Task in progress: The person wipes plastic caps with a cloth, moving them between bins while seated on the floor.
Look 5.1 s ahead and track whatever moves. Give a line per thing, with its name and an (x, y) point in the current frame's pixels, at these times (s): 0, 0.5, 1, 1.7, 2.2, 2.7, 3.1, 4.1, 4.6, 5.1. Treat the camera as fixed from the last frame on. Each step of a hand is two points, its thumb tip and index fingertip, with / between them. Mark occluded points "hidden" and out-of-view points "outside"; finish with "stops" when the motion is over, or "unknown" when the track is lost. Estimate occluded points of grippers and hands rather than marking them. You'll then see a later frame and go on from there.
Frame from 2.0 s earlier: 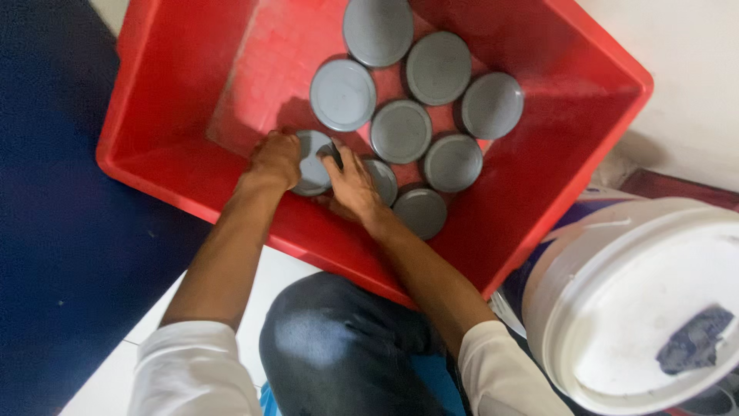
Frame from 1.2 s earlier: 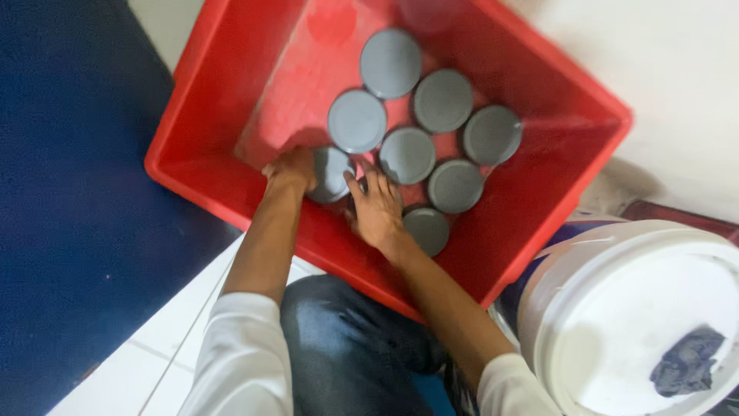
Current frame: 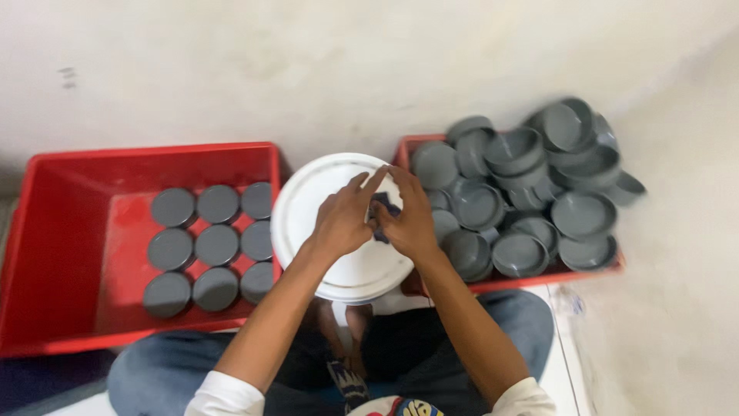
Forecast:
gray plastic cap: (465, 254) (465, 254) (464, 247) (467, 240) (463, 220) (332, 228) (339, 239) stops
dark blue patterned cloth: (382, 216) (382, 216) (382, 216) (382, 216) (382, 216) (375, 205) (389, 205) (339, 256) (342, 228) (356, 230)
left hand: (371, 223)/(382, 169) (483, 240)/(477, 193) (463, 247)/(449, 231) (449, 231)/(447, 225) (455, 242)/(435, 200) (338, 268)/(298, 208) (340, 279)/(309, 217) (331, 274)/(299, 214) (340, 273)/(301, 213) (341, 276)/(303, 212)
right hand: (377, 202)/(390, 167) (492, 220)/(507, 196) (491, 249)/(488, 241) (495, 233)/(496, 230) (493, 221)/(496, 215) (367, 217)/(366, 224) (387, 221)/(384, 212) (322, 273)/(339, 280) (326, 274)/(332, 231) (360, 253)/(358, 243)

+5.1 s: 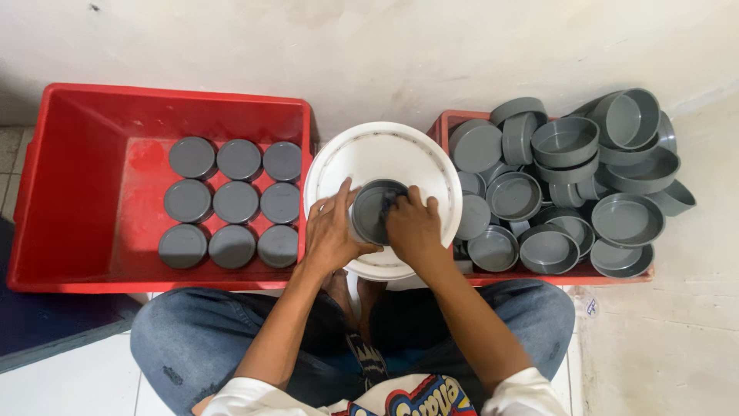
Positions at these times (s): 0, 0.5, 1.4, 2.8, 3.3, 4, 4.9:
dark blue patterned cloth: (391, 205) (396, 213) (356, 202) (395, 205) (394, 196) (377, 190) (369, 201)
left hand: (380, 251)/(349, 178) (382, 250)/(348, 176) (359, 231)/(340, 179) (374, 248)/(352, 180) stops
right hand: (400, 230)/(397, 218) (408, 239)/(402, 238) (359, 231)/(347, 207) (390, 221)/(409, 200) (387, 220)/(397, 219) (379, 215)/(367, 197) (376, 198)/(368, 199)

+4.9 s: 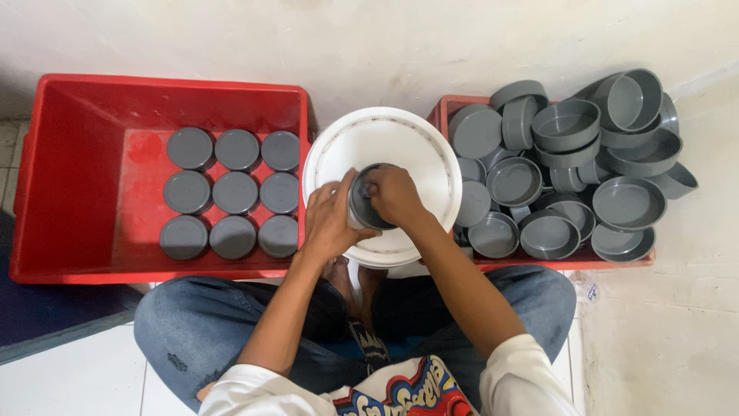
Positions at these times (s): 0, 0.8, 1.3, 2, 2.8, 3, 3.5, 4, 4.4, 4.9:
gray plastic cap: (379, 196) (391, 190) (387, 193) (388, 201) (397, 210) (393, 209) (384, 203) (378, 184) (371, 179) (383, 193)
dark blue patterned cloth: (368, 188) (417, 198) (401, 158) (408, 175) (410, 171) (410, 177) (412, 205) (395, 225) (380, 227) (417, 185)
left hand: (374, 236)/(352, 169) (389, 208)/(394, 208) (372, 207)/(377, 219) (380, 213)/(386, 226) (389, 228)/(392, 234) (381, 221)/(383, 230) (363, 200)/(372, 208) (350, 185)/(361, 189) (352, 189)/(359, 196) (365, 211)/(342, 174)
right hand: (374, 185)/(367, 186) (434, 201)/(434, 193) (412, 187)/(397, 160) (406, 184)/(407, 164) (420, 191)/(405, 170) (427, 179)/(409, 174) (422, 201)/(404, 195) (413, 205)/(402, 205) (393, 211)/(376, 213) (425, 195)/(420, 180)

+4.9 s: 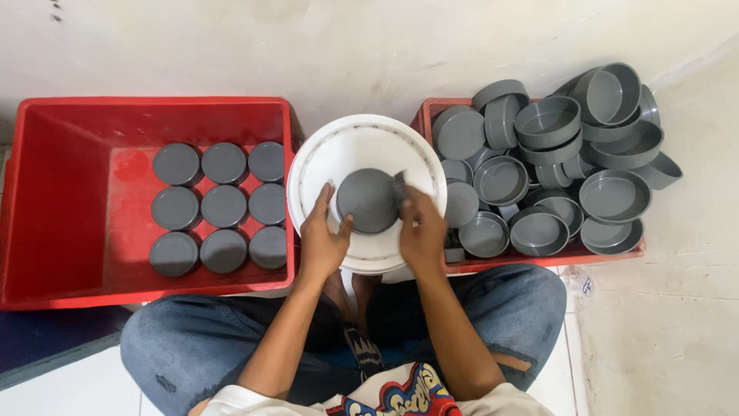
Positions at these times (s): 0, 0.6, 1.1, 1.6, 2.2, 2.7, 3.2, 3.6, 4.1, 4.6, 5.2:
dark blue patterned cloth: (401, 190) (391, 198) (385, 204) (365, 197) (363, 189) (373, 169) (391, 195) (365, 193) (370, 169) (394, 178) (396, 185)
left hand: (351, 219)/(326, 183) (374, 233)/(325, 178) (367, 233)/(326, 179) (358, 232)/(327, 179) (362, 229)/(328, 179) (364, 225)/(328, 181) (374, 232)/(328, 178) (363, 228)/(329, 180) (363, 224)/(329, 181) (375, 234)/(333, 180) (376, 234)/(333, 180)
right hand: (409, 200)/(404, 185) (371, 227)/(383, 195) (359, 252)/(374, 213) (344, 253)/(354, 211) (342, 239)/(350, 201) (347, 212)/(359, 178) (373, 226)/(382, 196) (344, 241)/(354, 206) (348, 209)/(356, 178) (370, 212)/(382, 185) (375, 221)/(384, 193)

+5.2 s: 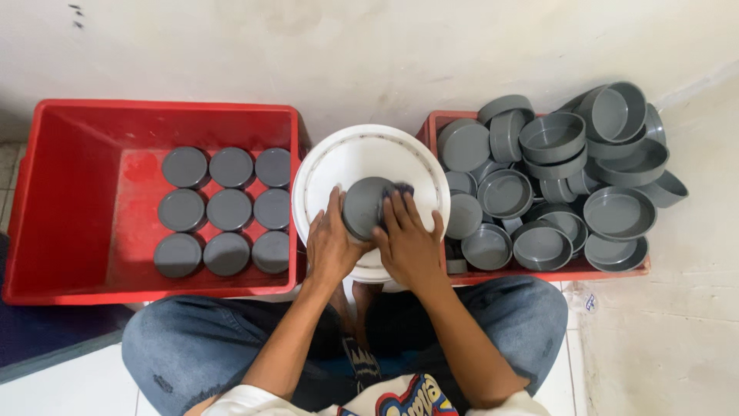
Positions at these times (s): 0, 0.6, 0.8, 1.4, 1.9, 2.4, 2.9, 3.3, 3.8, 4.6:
gray plastic cap: (373, 208) (374, 208) (376, 208) (368, 212) (373, 210) (369, 211) (368, 206) (291, 176) (152, 183) (114, 178)
dark blue patterned cloth: (398, 195) (400, 208) (419, 192) (417, 199) stops
left hand: (377, 242)/(336, 188) (376, 244)/(337, 188) (378, 247)/(345, 191) (346, 237)/(338, 185) (358, 242)/(343, 200) (356, 249)/(338, 193) (358, 242)/(344, 174) (277, 222)/(242, 146) (145, 228)/(79, 171) (114, 210)/(52, 178)
right hand: (376, 230)/(386, 202) (385, 241)/(392, 212) (407, 218)/(413, 194) (380, 246)/(391, 225) (385, 255)/(383, 241) (379, 257)/(374, 239) (382, 243)/(385, 201) (312, 213)/(314, 172) (193, 207)/(167, 172) (145, 196)/(129, 170)

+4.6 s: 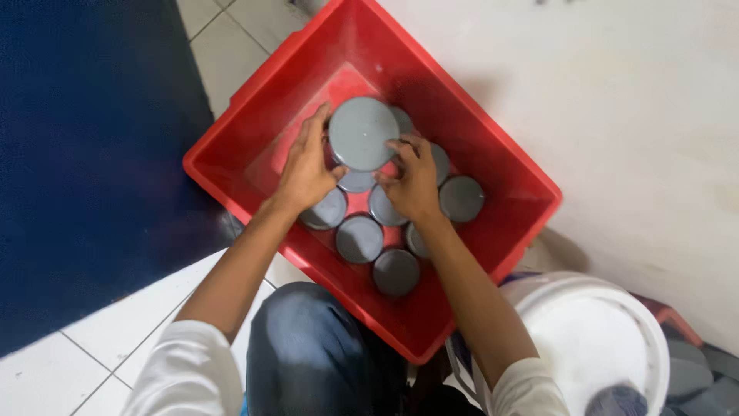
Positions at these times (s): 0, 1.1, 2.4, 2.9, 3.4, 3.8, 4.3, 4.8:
gray plastic cap: (364, 134) (353, 91) (345, 93) stops
left hand: (347, 173)/(328, 102) (336, 118)/(335, 84) (488, 236)/(532, 173) (637, 376)/outside outside outside outside/(665, 415) outside
right hand: (374, 173)/(387, 142) (369, 121)/(366, 102) (503, 219)/(528, 177) (682, 369)/outside outside outside outside outside

